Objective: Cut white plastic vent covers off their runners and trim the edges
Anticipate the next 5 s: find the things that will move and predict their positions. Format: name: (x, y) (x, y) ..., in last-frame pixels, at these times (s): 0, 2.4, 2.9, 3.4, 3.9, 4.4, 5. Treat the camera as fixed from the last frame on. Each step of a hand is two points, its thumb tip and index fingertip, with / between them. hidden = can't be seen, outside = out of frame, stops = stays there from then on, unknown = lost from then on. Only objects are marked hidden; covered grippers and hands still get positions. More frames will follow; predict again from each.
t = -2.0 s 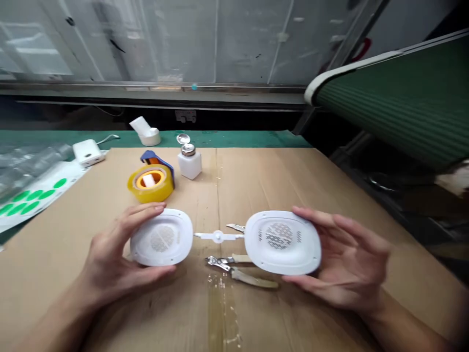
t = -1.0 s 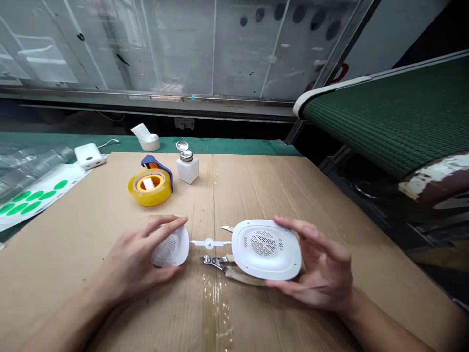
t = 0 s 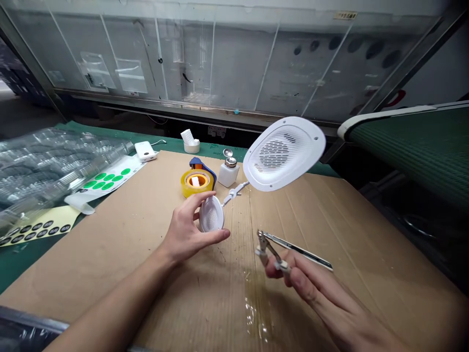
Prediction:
white plastic vent cover: (211, 215) (245, 241) (244, 242) (182, 314) (179, 244) (180, 235) (180, 235)
white plastic vent cover: (284, 154) (365, 271) (365, 272) (283, 269) (269, 255) (264, 258) (241, 224)
white plastic runner: (234, 193) (274, 250) (274, 251) (231, 290) (241, 295) (234, 288) (257, 200)
beige-handled cutting pliers: (272, 257) hidden hidden outside (369, 334) (384, 329) (285, 261)
left hand: (227, 232)/(216, 196) (248, 270)/(247, 223) (249, 272)/(247, 223) outside/(193, 280) (178, 256)/(199, 219) (243, 244)/(276, 269) (243, 246)/(239, 204)

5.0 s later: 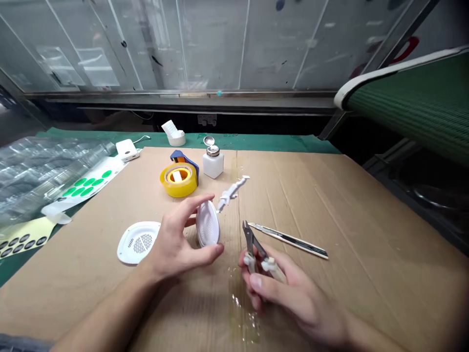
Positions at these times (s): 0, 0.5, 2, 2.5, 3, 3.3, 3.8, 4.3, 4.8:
white plastic vent cover: (141, 242) (141, 242) (141, 242) (141, 242) (141, 242) (141, 242) (149, 252) (183, 219) (211, 227)
white plastic vent cover: (208, 224) (223, 238) (221, 242) (219, 244) (159, 214) (83, 239) (137, 253) (160, 236) (196, 246)
white plastic runner: (232, 192) (263, 233) (268, 243) (225, 236) (186, 251) (186, 251) (173, 311) (447, 288) (362, 246)
beige-handled cutting pliers: (259, 262) (258, 270) (255, 275) (257, 269) (247, 267) (237, 271) (259, 268) stops
slim utility knife: (291, 241) (291, 241) (291, 241) (291, 241) (291, 241) (291, 241) (291, 241) (291, 241) (269, 231)
left hand: (219, 245)/(214, 199) (230, 267)/(230, 212) (224, 262)/(233, 218) (227, 267)/(229, 217) (146, 204)/(178, 177) (121, 258)/(145, 199) (133, 267)/(160, 234) (168, 199)/(195, 180) (193, 203)/(221, 196)
right hand: (248, 273)/(240, 267) (246, 285)/(241, 292) (243, 279)/(247, 295) (241, 269)/(248, 290) (244, 269)/(245, 259) (239, 277)/(238, 258) (196, 311)/(188, 309) (420, 283)/(420, 278) (270, 231)/(265, 231)

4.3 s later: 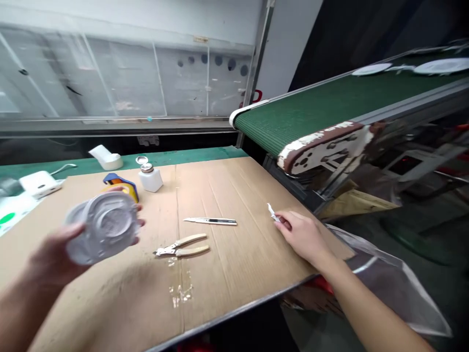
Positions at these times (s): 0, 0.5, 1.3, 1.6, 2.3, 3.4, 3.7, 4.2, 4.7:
white plastic vent cover: (111, 224) (144, 227) (141, 236) (145, 242) (159, 249) (202, 209) (190, 235) (181, 258) (169, 264)
white plastic vent cover: (83, 235) (128, 242) (130, 238) (135, 243) (142, 247) (153, 254) (155, 258) (158, 264) (152, 270)
white plastic runner: (274, 215) (231, 205) stops
slim utility knife: (213, 221) (199, 220) (201, 220) (202, 215) (211, 222) (216, 213) (211, 222) (209, 232) (200, 225)
left hand: (91, 208)/(122, 192) (119, 209)/(151, 201) (119, 213)/(157, 204) (125, 218)/(165, 211) (144, 224)/(179, 217) (147, 218)/(183, 228) (151, 219)/(195, 238) (157, 223)/(199, 243) (162, 233)/(192, 240)
right hand: (273, 219)/(274, 217) (199, 219)/(198, 221) (200, 220)/(199, 220) (198, 216)/(195, 214) (192, 223)/(195, 222) (208, 200)/(218, 209) (197, 218)/(199, 223) (189, 239)/(192, 243) (199, 226)/(195, 234)

